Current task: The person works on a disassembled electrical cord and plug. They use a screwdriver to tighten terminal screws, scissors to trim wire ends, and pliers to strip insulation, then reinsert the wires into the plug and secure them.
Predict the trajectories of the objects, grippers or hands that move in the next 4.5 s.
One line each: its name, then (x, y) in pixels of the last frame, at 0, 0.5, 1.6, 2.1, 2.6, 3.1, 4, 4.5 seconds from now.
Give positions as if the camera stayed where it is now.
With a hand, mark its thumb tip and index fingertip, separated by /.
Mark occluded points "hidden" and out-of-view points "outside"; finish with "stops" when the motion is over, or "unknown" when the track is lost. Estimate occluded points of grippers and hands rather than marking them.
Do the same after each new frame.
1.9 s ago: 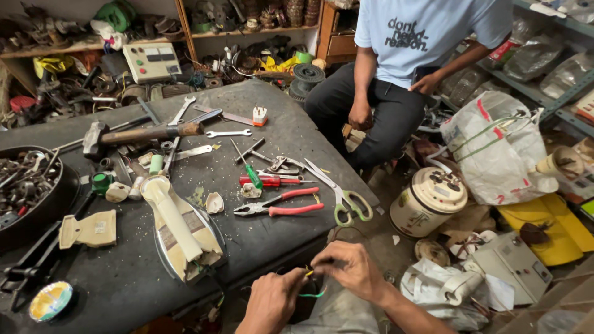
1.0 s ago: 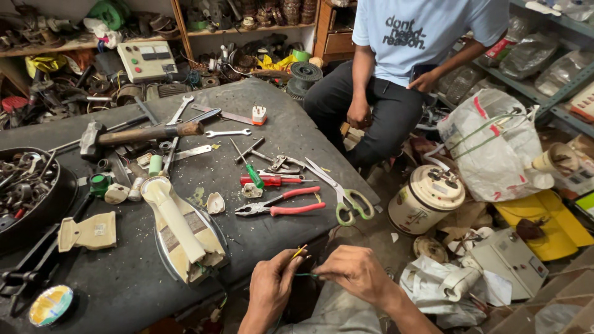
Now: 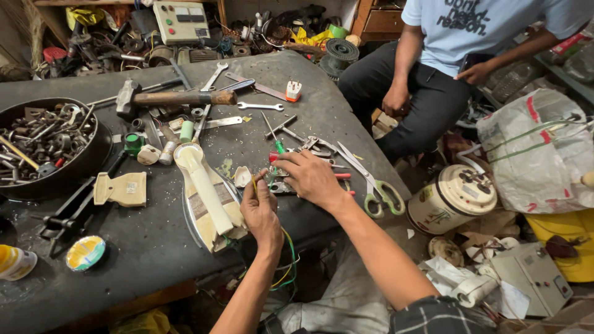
electrical cord with green and yellow wires: (287, 239) (291, 224) (294, 225) (294, 223) (295, 224) (294, 225) (294, 224) (292, 203)
white plug body with terminals: (279, 186) (286, 158) (277, 159) (279, 158) (282, 156) (279, 157) (270, 154) (272, 157)
left hand: (264, 182)/(267, 172) (267, 164)/(273, 161) (275, 163)/(276, 151) (275, 164)/(275, 153) (275, 164)/(276, 151) (274, 163)/(275, 151) (277, 163)/(277, 156) (273, 163)/(271, 150)
right hand: (287, 180)/(277, 163) (295, 170)/(292, 151) (288, 163)/(291, 159) (288, 161)/(293, 158) (288, 161)/(292, 157) (294, 160)/(291, 151) (270, 160)/(275, 150) (286, 158)/(285, 153)

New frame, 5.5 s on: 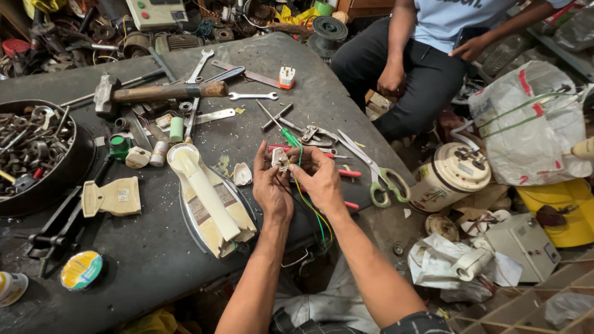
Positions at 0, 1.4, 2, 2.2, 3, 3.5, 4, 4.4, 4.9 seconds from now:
right hand: (291, 167)/(291, 153) (285, 166)/(289, 147) (285, 167)/(291, 147) (284, 166)/(290, 146) (286, 167)/(293, 146) (289, 164)/(293, 140) (290, 162)/(296, 139) stops

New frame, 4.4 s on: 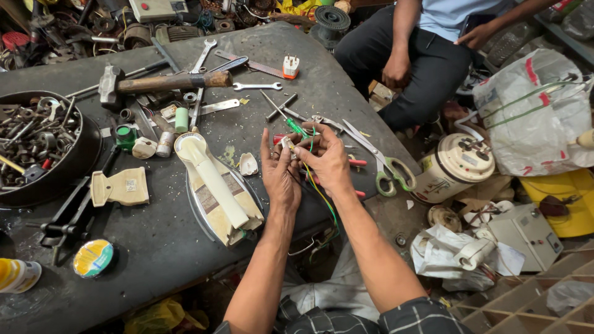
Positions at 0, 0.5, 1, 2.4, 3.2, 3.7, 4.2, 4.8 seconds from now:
electrical cord with green and yellow wires: (320, 193) (320, 192) (319, 194) (327, 191) (325, 193) (325, 192) (312, 166) (317, 167)
left hand: (284, 147)/(267, 128) (287, 149)/(268, 129) (290, 150)/(271, 129) (296, 151)/(281, 128) (296, 151)/(282, 132) (297, 151)/(281, 130) (295, 149)/(286, 128) (291, 150)/(283, 130)
right hand: (296, 151)/(304, 126) (296, 149)/(301, 124) (296, 161)/(300, 126) (303, 154)/(306, 123) (298, 144)/(302, 139) (304, 146)/(303, 137) (307, 161)/(309, 151) (306, 149)/(311, 144)

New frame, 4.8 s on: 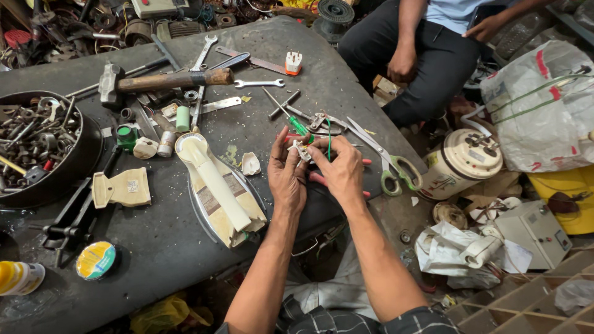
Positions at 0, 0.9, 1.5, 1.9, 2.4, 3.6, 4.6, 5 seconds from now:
electrical cord with green and yellow wires: (320, 167) (314, 163) (317, 173) (322, 193) (314, 192) stops
white plug body with terminals: (302, 151) (296, 150) (302, 151) (296, 153) (285, 153) stops
green-handled screwdriver: (293, 122) (293, 122) (293, 122) (293, 122) (293, 122) (351, 109) (371, 143) (373, 142)
left hand: (294, 149)/(286, 129) (294, 150)/(276, 128) (305, 153)/(288, 128) (294, 151)/(276, 131) (283, 152)/(262, 135) stops
right hand: (310, 149)/(315, 144) (302, 149)/(308, 147) (307, 166)/(318, 148) (355, 146)/(358, 133) (322, 139)/(318, 126) (361, 113)/(368, 102) (385, 145)/(401, 133) (387, 142)/(403, 130)

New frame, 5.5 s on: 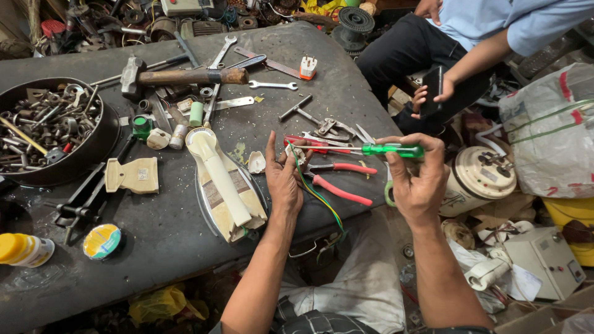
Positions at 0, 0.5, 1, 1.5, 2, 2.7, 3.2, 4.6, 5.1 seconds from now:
green-handled screwdriver: (375, 149) (376, 150) (373, 151) (370, 151) (360, 142) (359, 134) (361, 132) (367, 128) (369, 137)
right hand: (388, 151)/(404, 140) (389, 150)/(405, 139) (384, 153)/(402, 140) (378, 150)/(397, 136) (355, 146)/(380, 113) (352, 140)/(382, 108) (350, 136)/(380, 102) (348, 139)/(370, 101) (349, 148)/(374, 115)

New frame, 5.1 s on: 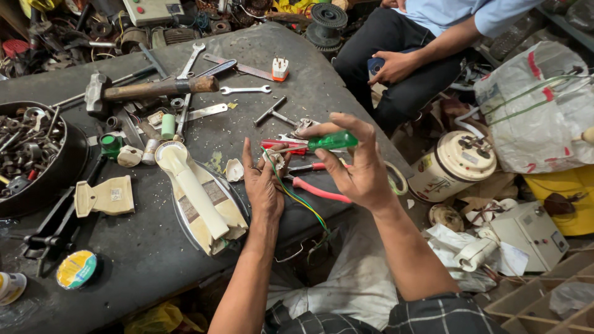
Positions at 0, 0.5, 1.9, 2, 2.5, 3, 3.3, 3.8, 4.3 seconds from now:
electrical cord with green and yellow wires: (300, 199) (298, 199) (301, 204) (301, 204) (299, 203) (280, 182) (282, 173) (287, 168) (302, 184)
white plug body with terminals: (273, 160) (273, 161) (275, 166) (275, 168) (274, 169) (275, 165) (275, 164) (277, 164) (285, 175)
green-handled screwdriver: (320, 143) (322, 142) (349, 193) stops
left hand: (270, 156)/(247, 139) (270, 157)/(243, 140) (256, 157)/(254, 139) (258, 158)/(254, 138) (256, 158)/(254, 140) (260, 156)/(256, 134) (262, 160)/(257, 135) (265, 159)/(261, 134) (268, 166)/(272, 144)
right hand: (318, 150)/(337, 116) (314, 148)/(338, 117) (285, 169)/(280, 155) (278, 170)/(272, 158) (274, 169)/(272, 160) (282, 182)/(283, 172) (279, 176)/(283, 163) (286, 175)/(290, 162) (290, 184)/(300, 169)

